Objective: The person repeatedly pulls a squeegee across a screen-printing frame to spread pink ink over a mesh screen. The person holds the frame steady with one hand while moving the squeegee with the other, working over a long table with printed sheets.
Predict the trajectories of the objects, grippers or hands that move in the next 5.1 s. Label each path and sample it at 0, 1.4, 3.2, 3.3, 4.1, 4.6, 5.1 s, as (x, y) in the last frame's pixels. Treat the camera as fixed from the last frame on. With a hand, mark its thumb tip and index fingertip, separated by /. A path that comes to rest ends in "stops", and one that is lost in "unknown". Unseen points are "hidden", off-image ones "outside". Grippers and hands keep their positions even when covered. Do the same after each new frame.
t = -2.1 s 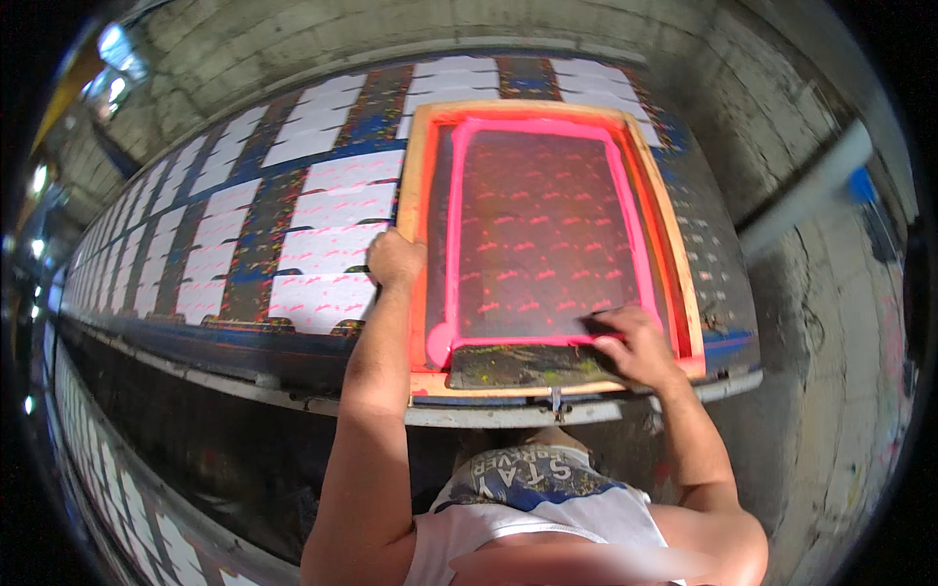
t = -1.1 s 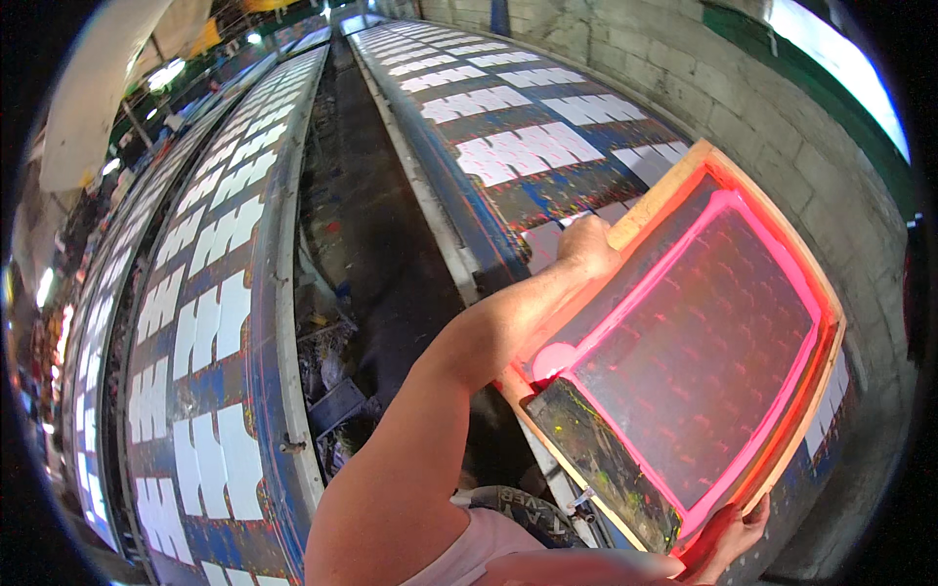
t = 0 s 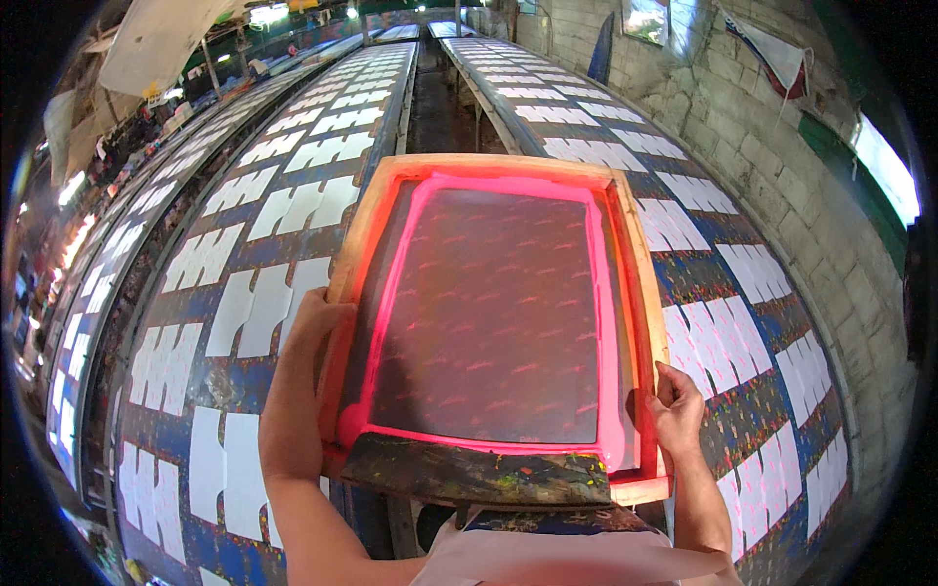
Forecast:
wooden screen-printing frame: (491, 311) (411, 191) (433, 92) (433, 91) (424, 80) (424, 74) (418, 72)
paint-stained squeegee: (476, 473) (433, 277) (433, 119) (433, 118) (431, 100) (428, 90) (425, 86)
left hand: (352, 309)/(344, 299) (295, 237)/(292, 229) (373, 105)/(371, 104) (374, 103)/(372, 102) (372, 89)/(370, 89) stops
right hand: (650, 400)/(661, 369) (507, 201)/(511, 188) (483, 100)/(489, 96) (483, 99)/(488, 94) (467, 85)/(472, 82) (463, 75)/(468, 72) (455, 72)/(459, 70)

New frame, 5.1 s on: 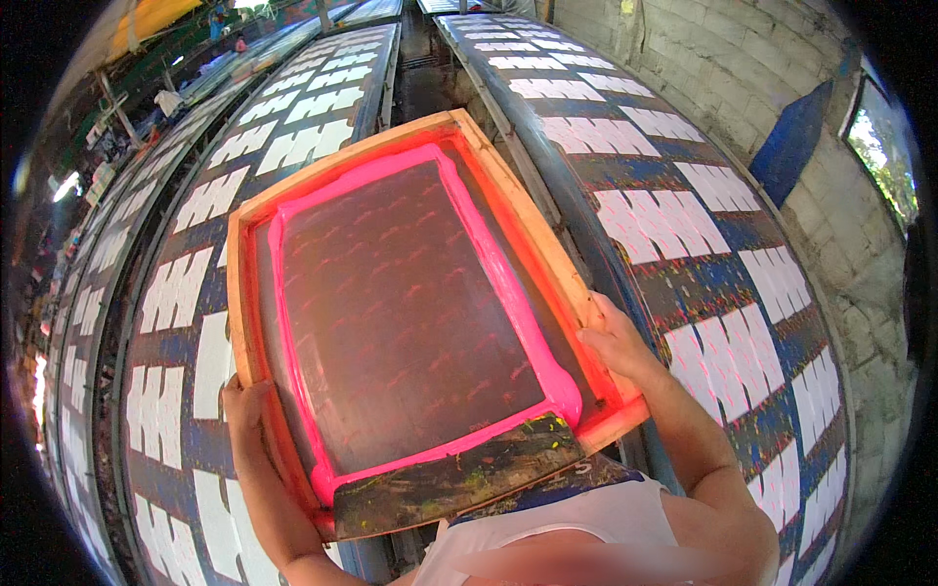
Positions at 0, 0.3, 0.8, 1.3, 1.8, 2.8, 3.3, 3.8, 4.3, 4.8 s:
wooden screen-printing frame: (403, 311) (383, 246) (383, 178) (397, 126) (408, 90) (410, 59) (408, 52) (408, 42) (412, 34) (419, 28)
paint-stained squeegee: (460, 479) (441, 388) (417, 284) (410, 195) (412, 142) (411, 87) (405, 75) (408, 61) (412, 50) (419, 44)
left hand: (264, 383)/(259, 371) (250, 323)/(244, 315) (255, 245)/(251, 239) (296, 174)/(292, 169) (318, 116)/(314, 115) (341, 80)/(338, 81) (350, 66)/(347, 67) (355, 56)/(352, 58) (367, 47)/(365, 49) (389, 37)/(387, 38)
right hand: (577, 334)/(585, 290) (529, 254)/(538, 223) (494, 179)/(501, 163) (482, 122)/(492, 110) (475, 92)/(485, 86) (459, 53)/(466, 50) (450, 49)/(456, 48) (447, 37)/(452, 36) (446, 27)/(451, 25) (452, 24)/(456, 24)

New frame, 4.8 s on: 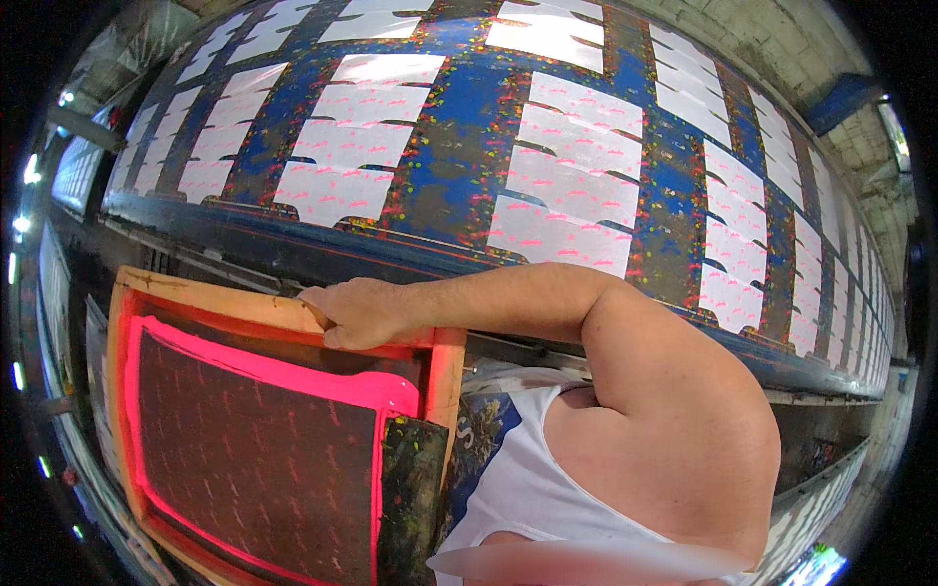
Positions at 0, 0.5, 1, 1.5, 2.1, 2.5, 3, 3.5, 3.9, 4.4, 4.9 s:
wooden screen-printing frame: (256, 454) (206, 438) (209, 529) (173, 526) (150, 499) (127, 465) (99, 431) (83, 397) (56, 362) (58, 357) (56, 334)
paint-stained squeegee: (410, 501) (347, 484) (304, 521) (221, 478) (176, 453) (147, 422) (110, 383) (94, 358) (65, 317) (65, 319) (68, 294)
left hand: (256, 527)/(246, 521) (258, 568)/(250, 562) outside outside outside (188, 562)/(194, 573) (138, 520)/(144, 533) (105, 477)/(110, 490) (61, 431)/(65, 446) (63, 419)/(65, 433) (58, 371)/(59, 383)
right hand: (328, 341)/(316, 310) (227, 327)/(207, 292) (172, 421)/(153, 399) (134, 422)/(125, 415) (117, 408)/(111, 404) (105, 383)/(102, 382) (86, 357)/(84, 359) (78, 333)/(77, 333) (56, 304)/(57, 308) (59, 305)/(59, 308) (59, 292)/(58, 297)

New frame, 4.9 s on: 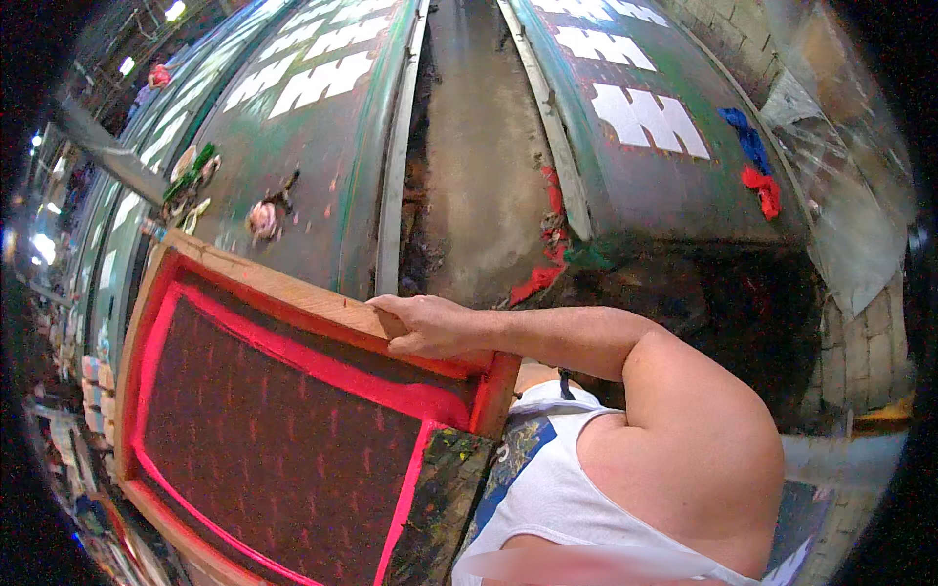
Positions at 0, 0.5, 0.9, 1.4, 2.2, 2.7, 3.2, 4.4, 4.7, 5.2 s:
wooden screen-printing frame: (278, 439) (254, 338) (246, 293) (265, 190) (271, 112) (295, 79) (297, 73) (309, 89) (308, 82) (300, 88)
paint-stained squeegee: (437, 510) (413, 400) (399, 326) (414, 185) (371, 97) (383, 59) (383, 52) (356, 47) (372, 45) (311, 64)
left hand: (245, 517)/(226, 512) (232, 414)/(214, 412) (235, 436)/(220, 440) (245, 397)/(225, 418) (238, 222)/(218, 241) (271, 157)/(257, 169) (275, 145)/(262, 153) (266, 147)/(252, 166) stops
right hand: (392, 349)/(368, 305) (358, 230)/(337, 203) (343, 176)/(329, 157) (347, 92)/(326, 90) (334, 51)/(321, 52) (354, 26)/(341, 29) (357, 19)/(343, 19) (362, 35)/(352, 41) (377, 29)/(369, 36) (317, 57)/(304, 67)

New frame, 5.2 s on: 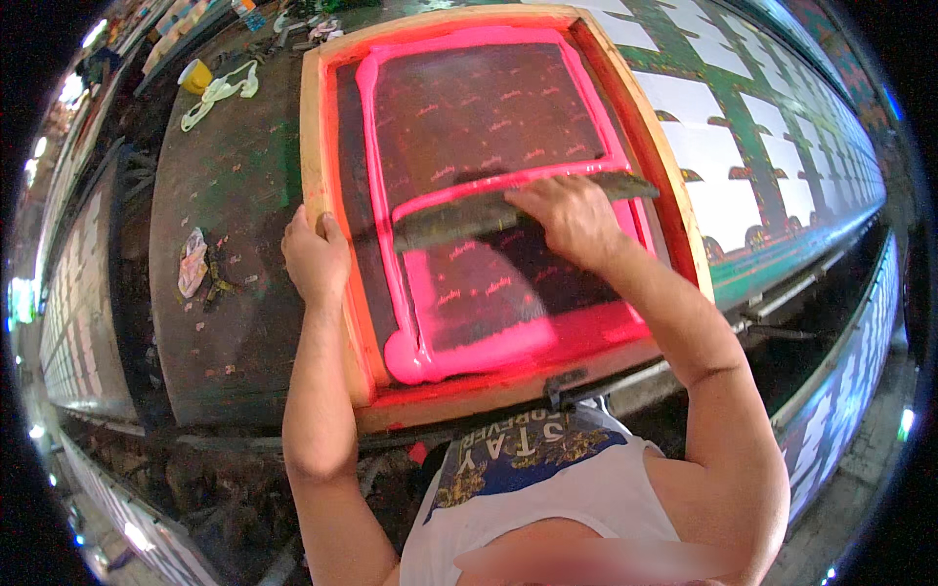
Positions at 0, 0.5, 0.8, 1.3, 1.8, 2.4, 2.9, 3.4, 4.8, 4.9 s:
wooden screen-printing frame: (491, 183) (487, 187) (487, 197) (488, 189) (495, 191) (536, 176) (689, 158) (701, 158) (689, 161) (687, 163)
paint-stained squeegee: (520, 207) (469, 34) (468, 49) (517, 212) (549, 361) (555, 351) (716, 303) (731, 300) (724, 247) (725, 249)
left hand: (324, 213)/(300, 205) (320, 222)/(294, 216) (317, 218)/(291, 215) (324, 216)/(304, 213) (318, 217)/(311, 202) (282, 195)/(278, 174) (515, 158)/(492, 135) (549, 159)/(526, 140) (579, 141)/(553, 138) (578, 140)/(552, 137)
right hand: (542, 214)/(513, 193) (483, 42)/(464, 31) (485, 52)/(472, 43) (546, 213)/(517, 203) (543, 390)/(539, 350) (697, 230)/(702, 199) (774, 220)/(779, 198) (780, 220)/(785, 199) (745, 244)/(725, 227) (744, 246)/(724, 230)

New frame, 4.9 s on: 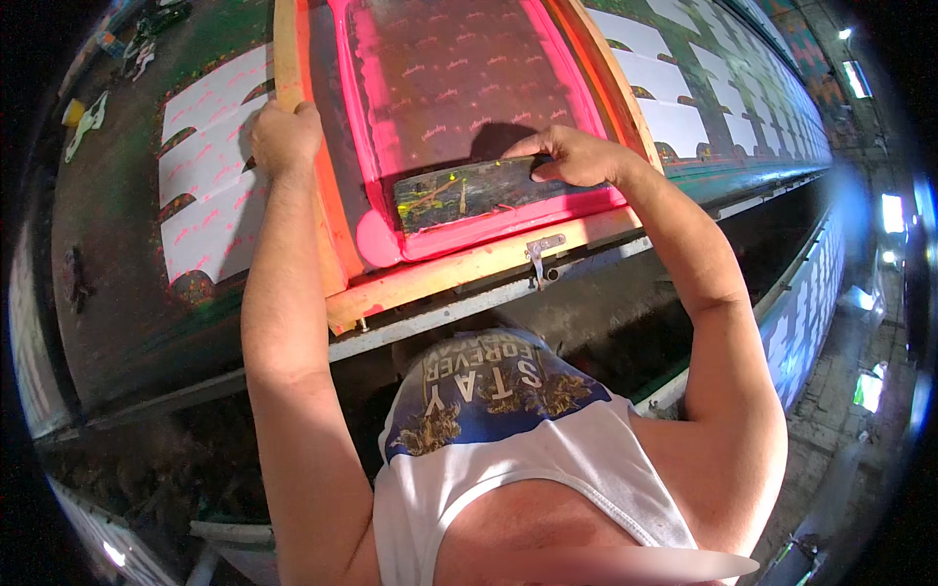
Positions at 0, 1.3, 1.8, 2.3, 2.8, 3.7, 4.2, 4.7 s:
wooden screen-printing frame: (459, 95) (444, 106) (450, 94) (460, 100) (445, 99) (443, 105) (449, 116) (465, 101)
paint-stained squeegee: (506, 186) outside (477, 101) (510, 218) (453, 23) (465, 96) (511, 240) (493, 247)
left hand: (301, 105)/(285, 109) (272, 129)/(263, 139) (286, 115)/(275, 126) (291, 110)/(273, 99) (278, 129)/(262, 118) (278, 128)/(253, 138) (275, 134)/(256, 130) (255, 124)/(239, 117)
right hand: (538, 180)/(500, 163) outside (495, 106)/(468, 97) (532, 221)/(505, 204) (470, 29)/(447, 21) (484, 97)/(463, 89) (513, 261)/(498, 228) (622, 146)/(626, 118)

